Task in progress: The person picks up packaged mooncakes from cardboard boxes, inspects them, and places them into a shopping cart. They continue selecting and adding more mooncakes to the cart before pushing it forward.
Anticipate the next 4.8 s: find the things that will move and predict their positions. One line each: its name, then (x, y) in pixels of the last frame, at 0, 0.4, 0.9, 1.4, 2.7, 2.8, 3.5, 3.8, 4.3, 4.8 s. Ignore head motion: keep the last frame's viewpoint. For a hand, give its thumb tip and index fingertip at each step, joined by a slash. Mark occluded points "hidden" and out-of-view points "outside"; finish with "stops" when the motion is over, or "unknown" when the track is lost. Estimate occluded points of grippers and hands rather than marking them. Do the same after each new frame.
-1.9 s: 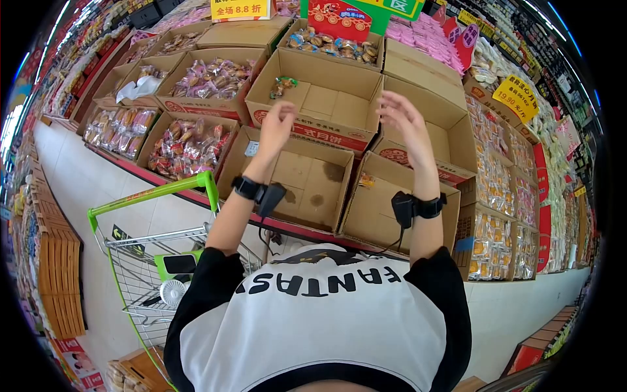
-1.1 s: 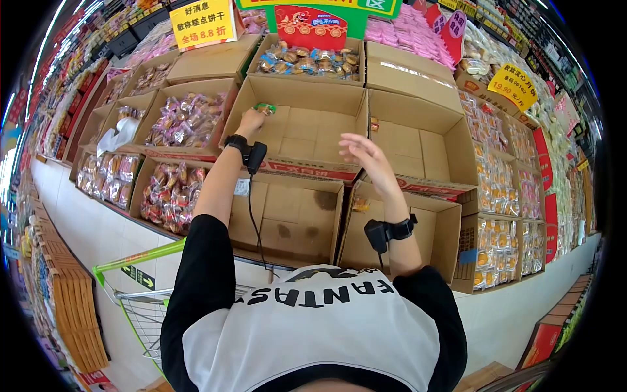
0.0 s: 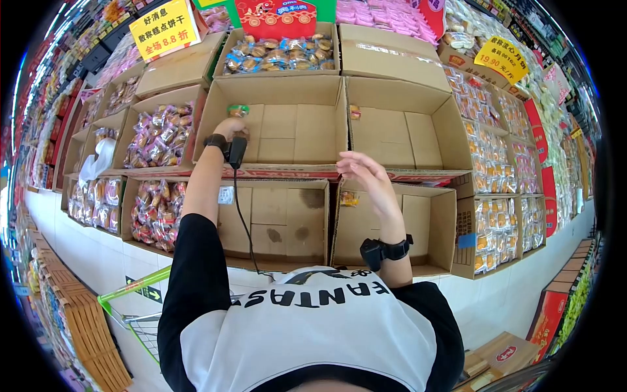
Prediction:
mooncake in green and clear wrapper: (242, 132) (272, 114) (288, 192) (262, 244) (219, 331) (216, 341) (236, 381) outside outside outside
left hand: (247, 124)/(248, 128) (275, 110)/(282, 114) (288, 202)/(296, 191) (268, 257)/(273, 244) (214, 330)/(193, 318) (217, 339)/(197, 328) (235, 377)/(227, 374) outside outside outside
right hand: (354, 161)/(343, 153) (347, 171)/(335, 162) (318, 198)/(313, 168) (285, 236)/(274, 206) (229, 320)/(207, 301) (226, 333)/(201, 316) (242, 375)/(213, 365) (260, 384)/(244, 380) outside outside

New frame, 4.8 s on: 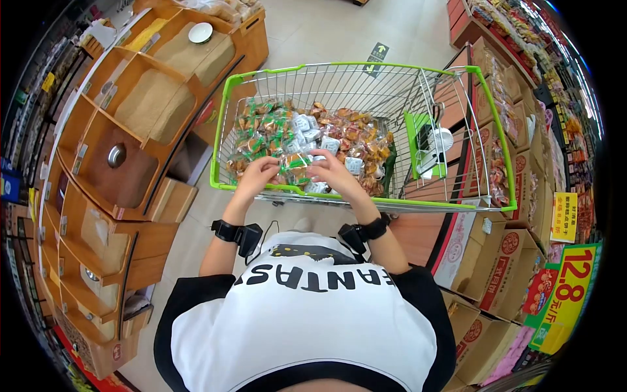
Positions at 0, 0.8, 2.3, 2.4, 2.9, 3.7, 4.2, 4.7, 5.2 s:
left hand: (278, 164)/(281, 162) (279, 152)/(287, 150) (384, 215)/(384, 201) (382, 216)/(382, 204) (378, 210)/(384, 210) stops
right hand: (310, 164)/(311, 150) (319, 156)/(314, 142) (477, 171)/(471, 167) (502, 179)/(498, 172) (560, 226)/(562, 230) (561, 226)/(566, 232) (560, 225)/(566, 229) (545, 210)/(543, 214) (542, 215)/(546, 220)

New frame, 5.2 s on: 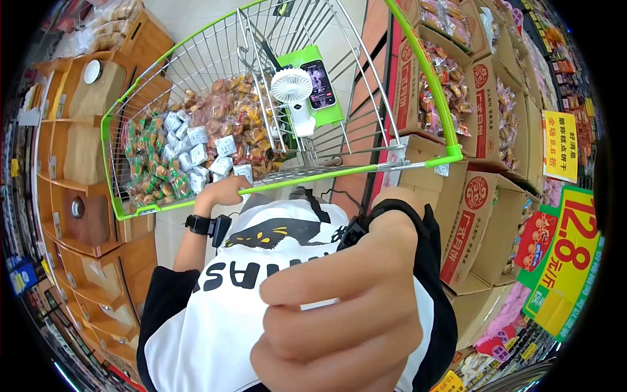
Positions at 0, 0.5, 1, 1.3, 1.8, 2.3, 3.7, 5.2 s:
green-trimmed wire shopping cart: (258, 113) (258, 113) (259, 112) (258, 111) (257, 107) (256, 106) (251, 69) (276, 58)
left hand: (238, 196)/(252, 192) (239, 195)/(252, 192) (239, 197)/(251, 191) (239, 197)/(252, 191) (239, 190)/(245, 178) (240, 188)/(244, 177) (244, 137)/(251, 126) (247, 132)/(252, 124)
right hand: (260, 358)/(287, 374) (301, 323)/(319, 337) (385, 378)/(355, 391) (406, 348)/(381, 368) (328, 161)/(342, 164) (331, 155)/(334, 154) (328, 96)/(331, 95) (321, 93)/(331, 98)

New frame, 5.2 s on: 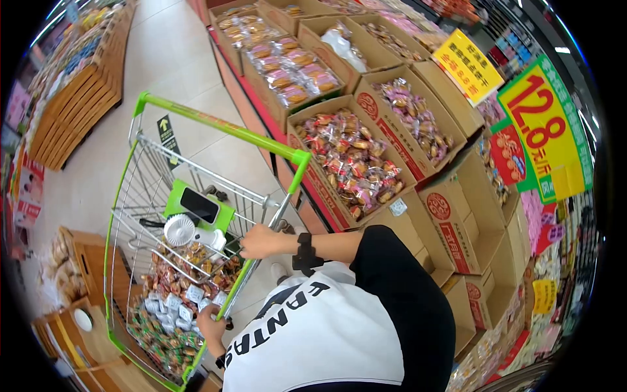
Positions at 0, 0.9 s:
green-trimmed wire shopping cart: (186, 245) (168, 242)
left hand: (219, 314)/(217, 307) (210, 297)/(206, 289)
right hand: (244, 252)/(254, 245) (230, 226)/(242, 217)

